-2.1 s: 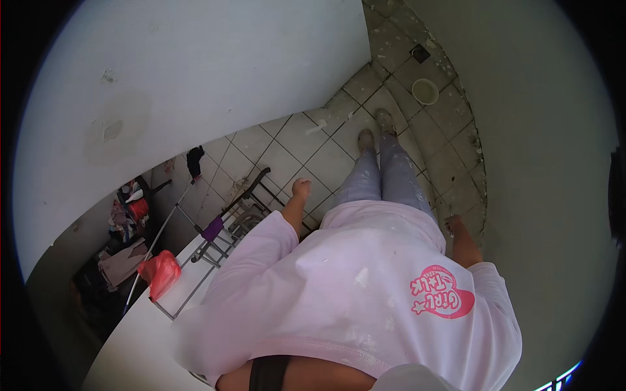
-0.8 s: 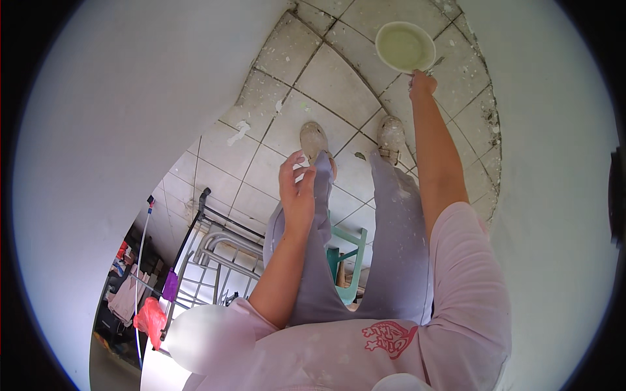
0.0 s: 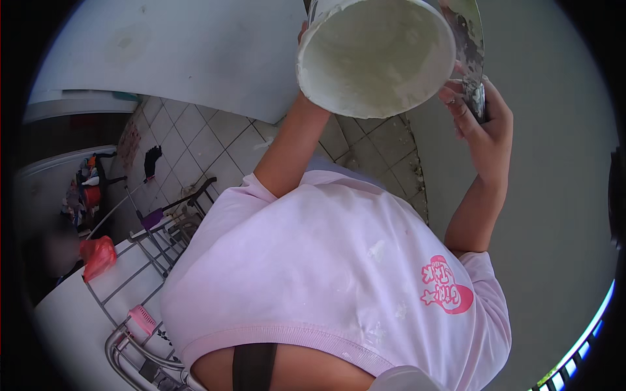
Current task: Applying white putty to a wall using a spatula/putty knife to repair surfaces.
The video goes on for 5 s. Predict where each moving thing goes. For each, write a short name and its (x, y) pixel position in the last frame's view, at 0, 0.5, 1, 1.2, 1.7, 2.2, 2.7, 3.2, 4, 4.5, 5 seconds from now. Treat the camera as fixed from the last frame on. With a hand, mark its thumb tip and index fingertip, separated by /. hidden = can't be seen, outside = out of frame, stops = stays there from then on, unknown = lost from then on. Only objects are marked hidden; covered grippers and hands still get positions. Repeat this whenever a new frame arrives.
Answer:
white printed putty bucket: (375, 55) (301, 27) (280, 33) (264, 31) (249, 31) (236, 36) (246, 37) (234, 39) (238, 35) (230, 41) (235, 36)
putty knife with dark handle: (471, 66) (375, 69) (300, 118) (291, 110) (279, 111) (333, 69) (251, 79) (255, 103) (274, 105) (240, 111) (185, 47)
left hand: (319, 32)/(340, 12) (198, 35)/outside (171, 48)/(203, 10) (158, 63)/(186, 18) (147, 77)/(174, 32) (149, 77)/(180, 36) (163, 73)/(192, 36) (150, 83)/(172, 42) (149, 80)/(174, 35) (169, 77)/(185, 38) (167, 78)/(193, 31)
right hand: (451, 93)/(453, 82) (400, 125)/(401, 78) (308, 127)/(304, 98) (303, 130)/(288, 99) (305, 136)/(279, 112) (358, 117)/(345, 67) (267, 92)/(266, 74) (267, 102)/(266, 93) (292, 123)/(286, 94) (267, 120)/(263, 83) (220, 68)/(205, 49)

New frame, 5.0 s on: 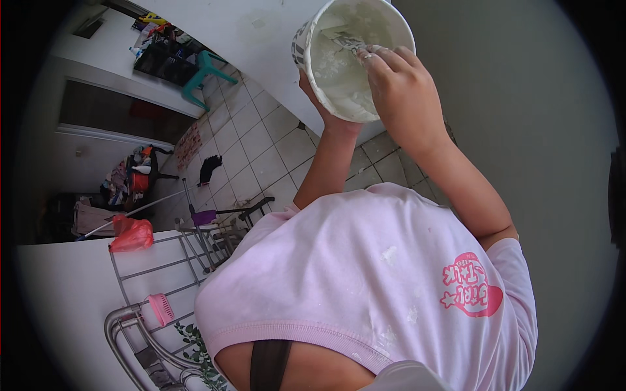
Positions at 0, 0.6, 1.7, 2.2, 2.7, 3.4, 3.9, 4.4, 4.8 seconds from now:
white printed putty bucket: (352, 57) (346, 58) hidden (343, 68) (301, 64) (303, 75) stops
putty knife with dark handle: (350, 43) (339, 82) (396, 88) (364, 88) (363, 106) (387, 100) (372, 102) (364, 106) (366, 106)
left hand: (301, 69)/(329, 40) (295, 68)/(315, 40) unknown
right hand: (374, 68)/(367, 50) (372, 106)/(360, 92) (410, 103)/(413, 86) (381, 105)/(381, 87) (387, 124)/(381, 99) (400, 131)/(409, 99) (399, 127)/(395, 101) (389, 124)/(389, 104) (391, 129)/(397, 113)

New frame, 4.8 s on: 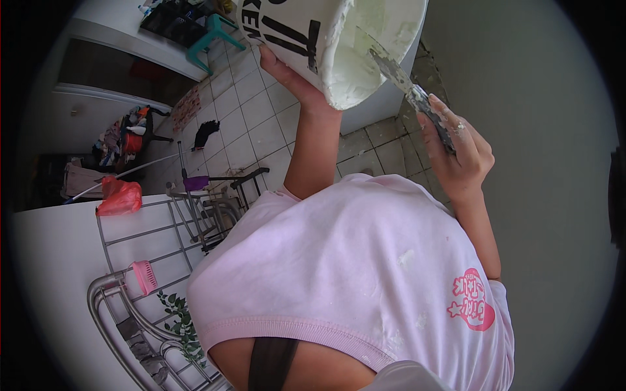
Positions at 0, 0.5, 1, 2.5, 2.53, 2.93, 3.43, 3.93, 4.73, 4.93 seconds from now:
white printed putty bucket: (335, 45) (348, 41) (367, 36) (381, 37) (380, 37) (391, 34) (388, 37) (386, 43) (392, 42) (392, 39)
putty knife with dark handle: (407, 89) (420, 96) (428, 88) (441, 75) (444, 76) (416, 98) (427, 86) (422, 92) (441, 85) (415, 108)
left hand: (252, 54)/(290, 8) (267, 43)/(305, 2) (294, 24)/outside (322, 28)/(351, 6) (321, 27)/(350, 5) (337, 24)/(363, 4) (327, 30)/(359, 7) (327, 34)/(357, 11) (330, 33)/(361, 10) (335, 33)/(364, 12)
right hand: (426, 117)/(439, 103) (429, 124)/(442, 110) (440, 116)/(451, 102) (446, 102)/(447, 81) (447, 102)/(449, 83) (436, 108)/(428, 103) (436, 113)/(440, 93) (436, 114)/(439, 98) (447, 111)/(455, 97) (420, 121)/(419, 109)

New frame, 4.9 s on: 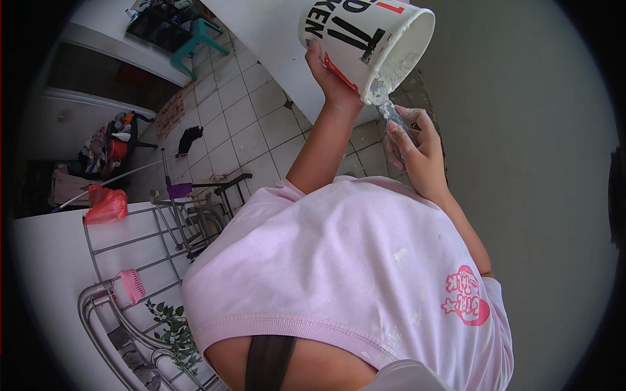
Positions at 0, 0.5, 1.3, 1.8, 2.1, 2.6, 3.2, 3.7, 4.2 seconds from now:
white printed putty bucket: (366, 44) (362, 41) (363, 42) (353, 41) (354, 33) (348, 22) (372, 23) (406, 24) (401, 26)
putty knife with dark handle: (389, 112) (401, 90) (401, 98) (409, 75) (392, 89) (401, 66) (415, 58) (429, 77) (424, 89)
left hand: (307, 40)/(338, 18) (301, 42)/(333, 15) (301, 37)/(331, 12) (295, 41)/(329, 14) (292, 38)/(326, 15) (288, 22)/(325, 4) (311, 23)/(349, 4) (345, 22)/(381, 3) (348, 26)/(378, 10)
right hand: (394, 125)/(393, 114) (414, 118)/(415, 99) (408, 127)/(413, 99) (418, 103)/(424, 75) (411, 107)/(403, 81) (408, 87)/(410, 68) (416, 84)/(427, 66) (444, 94)/(444, 75) (423, 94)/(426, 85)

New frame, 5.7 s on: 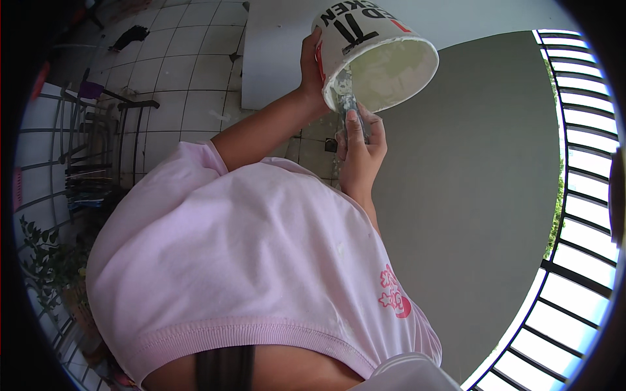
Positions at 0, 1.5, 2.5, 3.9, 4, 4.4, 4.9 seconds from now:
white printed putty bucket: (375, 55) (349, 47) (349, 47) (336, 26) (332, 29) (355, 39) (364, 43)
putty knife with dark handle: (349, 105) (339, 98) (354, 95) (328, 92) (338, 83) (395, 84) (414, 60)
left hand: (317, 27)/(367, 29) (285, 26)/(339, 20) (291, 23)/(340, 19) (270, 15)/(318, 3) (268, 14)/(316, 2) (295, 10)/(336, 10) (314, 7)/(346, 13)
right hand: (351, 114)/(357, 107) (345, 116)/(354, 110) (351, 112)/(357, 103) (346, 112)/(345, 104) (361, 113)/(352, 101) (387, 109)/(386, 100) (422, 95)/(419, 71)

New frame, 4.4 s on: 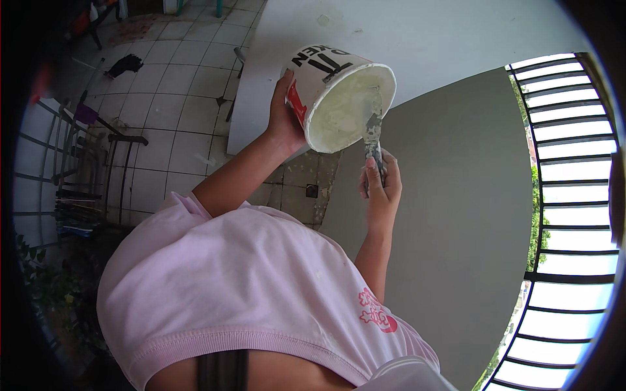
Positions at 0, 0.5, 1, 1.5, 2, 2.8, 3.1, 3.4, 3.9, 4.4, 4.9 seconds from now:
white printed putty bucket: (338, 97) (346, 100) (343, 91) (348, 90) (346, 88) (352, 80) (340, 77) (336, 68) (324, 65) (307, 63) (298, 70)
putty knife with dark handle: (373, 137) (390, 114) (374, 125) (336, 132) (346, 126) (340, 110) (382, 70) (338, 85) (328, 91) (342, 91) (331, 124)
left hand: (288, 69)/(323, 68) (305, 67)/(331, 71) (295, 61)/(327, 63) (296, 57)/(334, 59) (296, 58)/(330, 60) (299, 49)/(342, 51) (304, 53)/(340, 49) (298, 56)/(328, 56) (282, 57)/(310, 52) (274, 61)/(301, 57) (271, 68)/(298, 65)
right hand: (366, 160)/(365, 151) (397, 144)/(394, 124) (377, 146)/(375, 127) (352, 145)/(348, 127) (351, 136)/(350, 120) (356, 134)/(348, 108) (392, 102)/(399, 95) (348, 122)/(350, 111) (338, 132)/(335, 117) (349, 135)/(348, 103) (321, 152)/(334, 135)

